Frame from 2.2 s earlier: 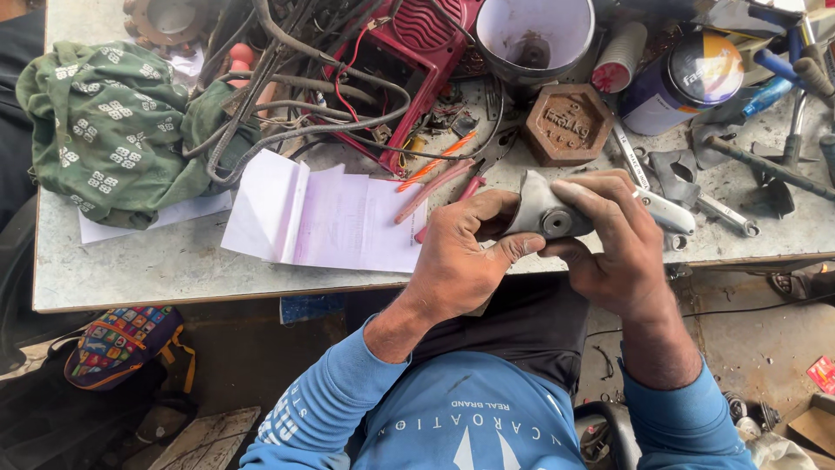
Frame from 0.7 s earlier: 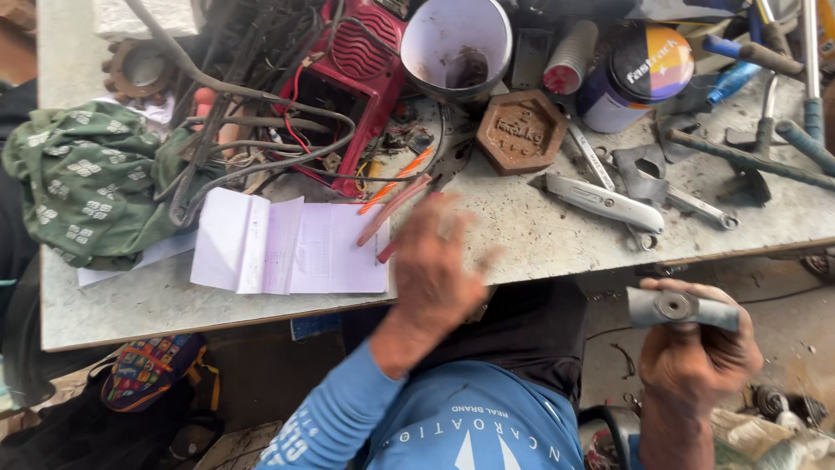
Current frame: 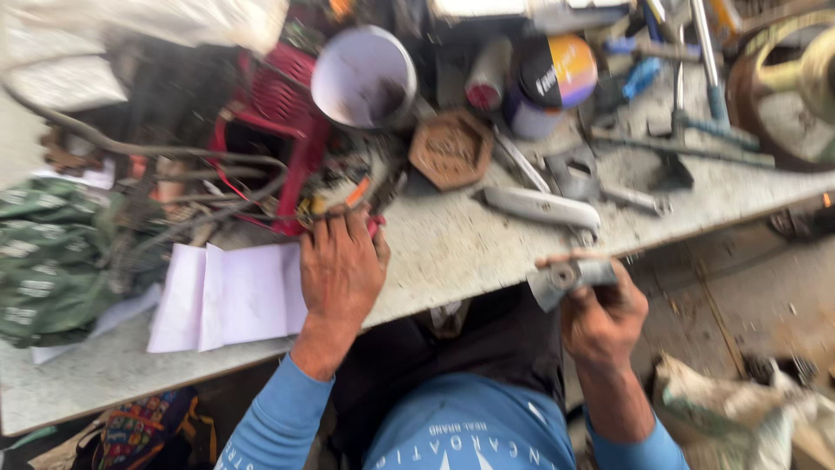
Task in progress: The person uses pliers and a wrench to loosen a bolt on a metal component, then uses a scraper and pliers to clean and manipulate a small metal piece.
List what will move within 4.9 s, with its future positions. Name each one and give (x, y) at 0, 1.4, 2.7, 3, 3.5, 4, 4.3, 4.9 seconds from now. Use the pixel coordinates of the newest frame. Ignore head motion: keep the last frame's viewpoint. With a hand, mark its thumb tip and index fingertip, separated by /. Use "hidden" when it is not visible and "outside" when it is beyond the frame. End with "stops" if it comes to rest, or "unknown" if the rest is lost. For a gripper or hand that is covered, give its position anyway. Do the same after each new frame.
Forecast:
grey metal component with bolt: (569, 278) (499, 251) (503, 270) (494, 247) (476, 248) (487, 234) (487, 238) (495, 226)
red-handled pliers: (378, 206) (450, 290) (476, 285) (474, 269) (471, 268) (471, 259) (469, 265) (471, 267)
left hand: (379, 231)/(356, 210) (444, 351)/(421, 325) (450, 362)/(443, 307) (457, 344)/(467, 271) (454, 348)/(466, 248) (434, 330)/(445, 278) (423, 311)/(454, 297) (424, 320)/(457, 296)
right hand: (575, 280)/(578, 255) (508, 256)/(511, 228) (513, 279)/(525, 261) (503, 246)/(504, 231) (487, 247)/(500, 243) (495, 237)/(508, 234) (494, 242)/(505, 233) (501, 224)/(516, 226)

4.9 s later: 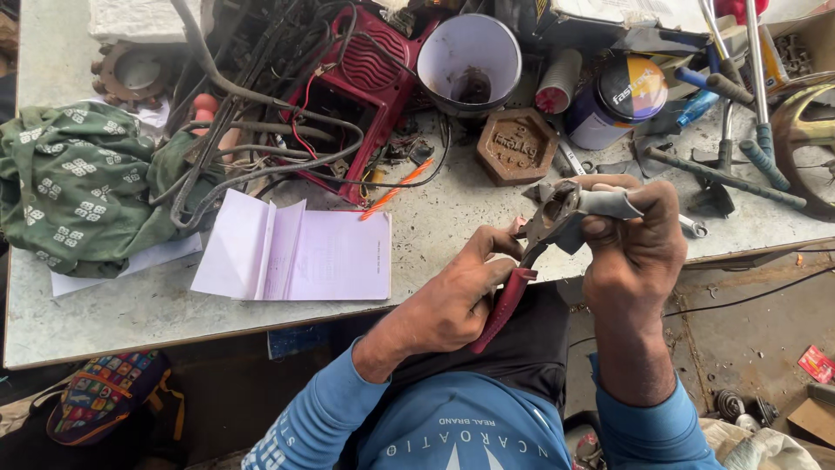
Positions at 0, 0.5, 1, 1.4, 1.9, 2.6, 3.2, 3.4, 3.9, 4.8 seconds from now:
grey metal component with bolt: (587, 209) (592, 192) (584, 185) (578, 186) (570, 190) (577, 189) stops
red-handled pliers: (526, 255) (530, 241) (528, 234) (526, 233) (519, 235) (522, 234) (523, 230) (522, 228) (518, 223) (522, 217)
left hand: (490, 296)/(531, 275) (505, 310)/(526, 273) (530, 298)/(525, 272) (516, 289)/(508, 248) (503, 274)/(508, 223) (522, 279)/(510, 198) (522, 267)/(511, 202) (513, 259)/(513, 196) (522, 241)/(513, 182) (516, 243)/(518, 184)
right hand: (592, 208)/(613, 210) (596, 193)/(622, 199) (582, 186)/(600, 191) (579, 189)/(592, 193) (577, 189)/(590, 197) (582, 185)/(604, 191) (577, 183)/(601, 184) (578, 186)/(598, 180) (575, 186)/(598, 171) (579, 196)/(599, 160)

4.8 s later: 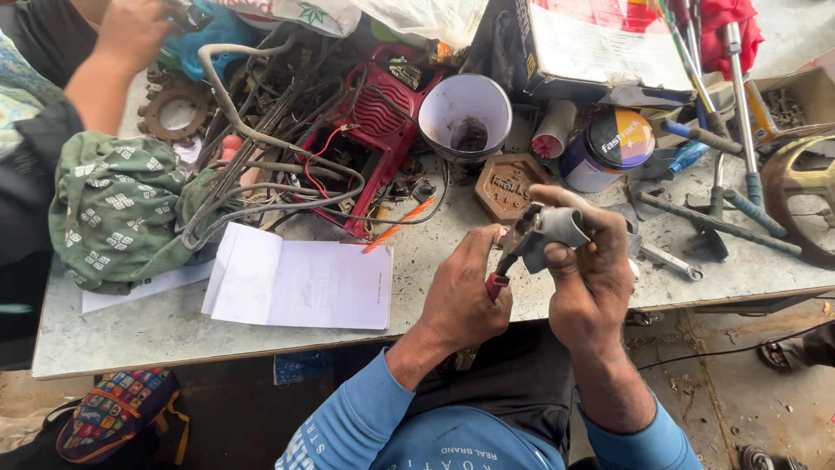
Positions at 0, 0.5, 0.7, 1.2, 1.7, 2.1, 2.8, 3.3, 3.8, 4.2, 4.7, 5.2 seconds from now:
grey metal component with bolt: (551, 231) (499, 178) (472, 201) (465, 291) (481, 293) (466, 289) (473, 224) (451, 202) (454, 191) (451, 183) (463, 180) (466, 184)
red-handled pliers: (506, 257) (473, 232) (458, 257) (465, 338) (483, 346) (452, 340) (444, 275) (431, 257) (433, 245) (434, 235) (440, 236) (442, 236)
silver utility knife: (582, 248) (582, 248) (582, 248) (582, 248) (582, 248) (582, 248) (582, 248) (582, 248) (582, 248) (582, 248) (535, 252) (519, 250)
long offset ring wrench: (554, 204) (554, 204) (554, 204) (554, 204) (554, 204) (554, 204) (554, 204) (554, 204) (554, 204) (554, 204) (554, 204) (594, 203)
left hand: (501, 281)/(503, 227) (488, 264)/(484, 225) (499, 285)/(492, 265) (508, 357)/(500, 320) (509, 398)/(504, 318) (510, 393)/(487, 306) (512, 317)/(483, 249) (479, 269)/(461, 246) (476, 256)/(464, 237) (472, 254)/(463, 239) (475, 256)/(463, 239) (479, 260)/(467, 236)
right hand: (551, 241)/(568, 209) (478, 324)/(542, 231) (439, 357)/(508, 246) (473, 410)/(507, 307) (486, 427)/(519, 344) (443, 407)/(466, 313) (428, 349)/(457, 263) (424, 354)/(445, 258) (424, 343)/(443, 254) (465, 310)/(495, 248) (542, 268)/(551, 238) (568, 247)/(584, 232)

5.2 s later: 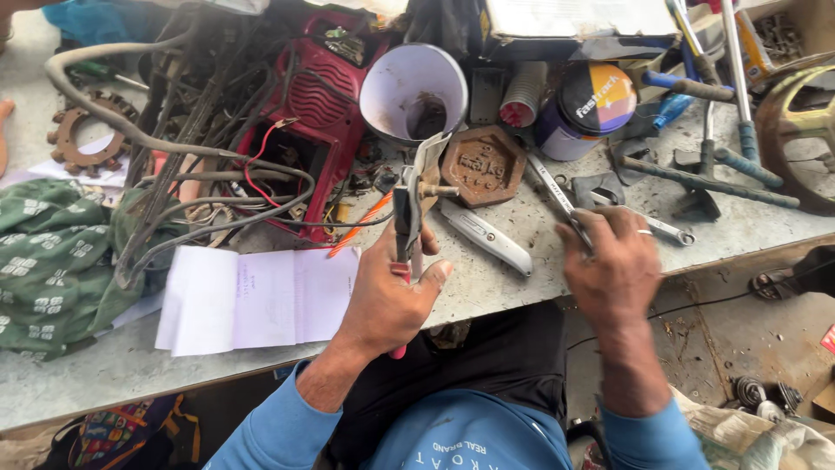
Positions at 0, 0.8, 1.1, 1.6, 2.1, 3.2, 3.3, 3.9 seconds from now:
grey metal component with bolt: (423, 183) (436, 185) (455, 200) (457, 200) (464, 209) (441, 192) (439, 191) (447, 190)
red-handled pliers: (403, 245) (414, 245) (426, 255) (430, 256) (442, 267) (426, 260) stops
long offset ring wrench: (564, 204) (586, 216) (505, 262) (521, 293) (512, 323) (480, 310) (479, 305) (467, 290)
left hand: (448, 268)/(432, 242) (458, 268)/(440, 240) (465, 272)/(445, 233) (474, 276)/(453, 242) (486, 280)/(461, 253) (461, 279)/(452, 254) (460, 278)/(450, 251) (455, 273)/(442, 240)
right hand: (553, 229)/(569, 211) (591, 277)/(594, 234) (514, 334)/(516, 274) (520, 368)/(527, 302) (517, 395)/(512, 316) (481, 371)/(480, 312) (481, 369)/(478, 311) (469, 343)/(474, 266)

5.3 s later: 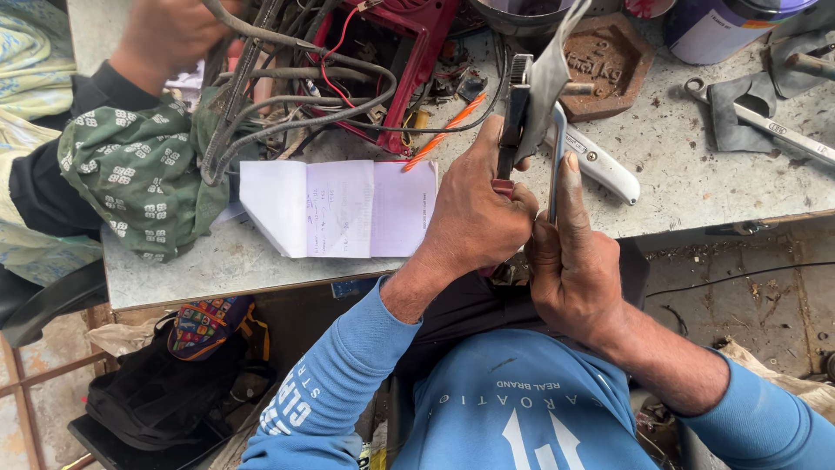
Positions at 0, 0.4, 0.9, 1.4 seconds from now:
grey metal component with bolt: (548, 81) (552, 80) (540, 68) (515, 68)
red-handled pliers: (506, 159) (506, 159) (500, 151) (491, 148)
long offset ring wrench: (555, 183) (558, 173) (555, 132) (583, 154)
left hand: (518, 188)/(517, 136) (520, 188)/(500, 108) (512, 185)/(514, 120) (512, 171)/(516, 131)
right hand: (538, 224)/(575, 160) (538, 216)/(579, 155) (514, 172)/(567, 126) (558, 206)/(601, 136)

